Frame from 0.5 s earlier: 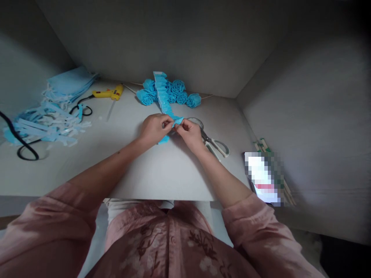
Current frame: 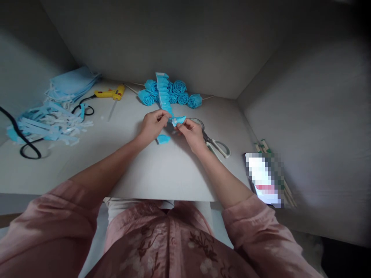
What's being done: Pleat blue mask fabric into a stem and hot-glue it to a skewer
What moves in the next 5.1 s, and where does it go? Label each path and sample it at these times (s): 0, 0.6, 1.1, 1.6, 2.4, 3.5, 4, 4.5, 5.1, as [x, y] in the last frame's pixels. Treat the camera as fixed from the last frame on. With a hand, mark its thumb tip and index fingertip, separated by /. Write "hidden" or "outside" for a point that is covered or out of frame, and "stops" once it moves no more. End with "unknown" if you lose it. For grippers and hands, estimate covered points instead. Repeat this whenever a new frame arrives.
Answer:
left hand: [167, 117]/[171, 120] [175, 118]/[167, 123] [175, 120]/[167, 124] [167, 113]/[166, 120] [171, 124]/[174, 124] [170, 122]/[174, 121] [171, 124]/[173, 124] [170, 125]/[171, 125] [171, 119]/[171, 119]

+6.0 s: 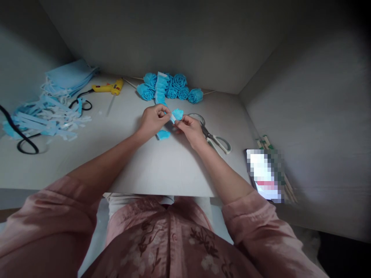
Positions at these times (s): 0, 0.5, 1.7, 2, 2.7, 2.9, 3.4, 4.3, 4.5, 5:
left hand: [169, 115]/[168, 115] [167, 110]/[168, 107] [170, 120]/[172, 120] [169, 118]/[170, 118] [174, 109]/[169, 126] [175, 106]/[172, 120] [172, 116]/[168, 120] [174, 116]/[169, 121] [174, 116]/[169, 122] [174, 112]/[169, 120]
right hand: [173, 121]/[176, 124] [175, 118]/[177, 123] [174, 120]/[179, 126] [174, 119]/[179, 125] [177, 115]/[179, 118] [175, 117]/[176, 121] [179, 112]/[179, 119] [175, 117]/[179, 123] stops

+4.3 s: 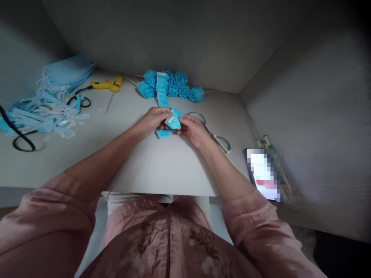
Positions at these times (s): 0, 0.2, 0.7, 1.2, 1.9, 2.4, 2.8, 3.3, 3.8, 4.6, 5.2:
right hand: [175, 115]/[180, 122] [175, 116]/[180, 123] [175, 117]/[180, 123] [174, 117]/[179, 124] [176, 114]/[182, 122] [179, 108]/[180, 119] [175, 115]/[180, 120] [179, 112]/[182, 118] [177, 115]/[178, 118] stops

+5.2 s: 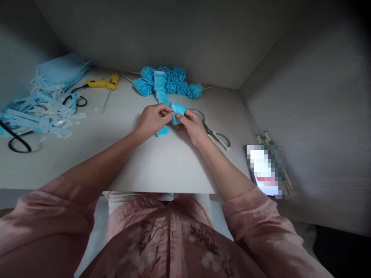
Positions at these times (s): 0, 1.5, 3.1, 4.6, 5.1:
small blue fabric petal: hidden hidden hidden [167, 122] [157, 150]

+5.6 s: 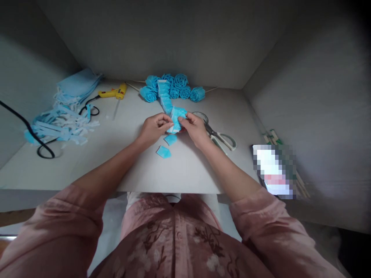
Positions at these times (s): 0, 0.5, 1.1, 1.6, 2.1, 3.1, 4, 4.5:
left hand: [174, 124]/[170, 124] [173, 124]/[168, 119] [176, 122]/[167, 123] [173, 119]/[167, 125] [172, 124]/[168, 126] [173, 123]/[169, 126] [170, 116]/[165, 123] [164, 115]/[162, 116]

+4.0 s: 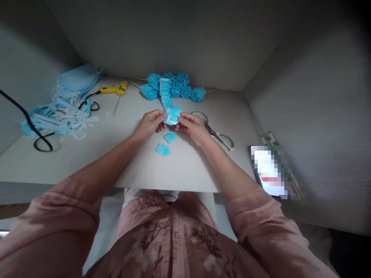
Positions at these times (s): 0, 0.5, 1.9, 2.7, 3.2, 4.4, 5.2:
long pleated blue mask fabric strip: [168, 103] [167, 103] [167, 103] [169, 107] [170, 106] [169, 103] [172, 97]
left hand: [170, 114]/[165, 120] [164, 112]/[163, 114] [168, 124]/[170, 124] [145, 104]/[148, 104] unknown
right hand: [175, 118]/[176, 117] [177, 117]/[180, 115] [172, 122]/[175, 120] [182, 114]/[186, 114] [181, 114]/[185, 113] [178, 116]/[180, 120] [177, 123]/[178, 127]

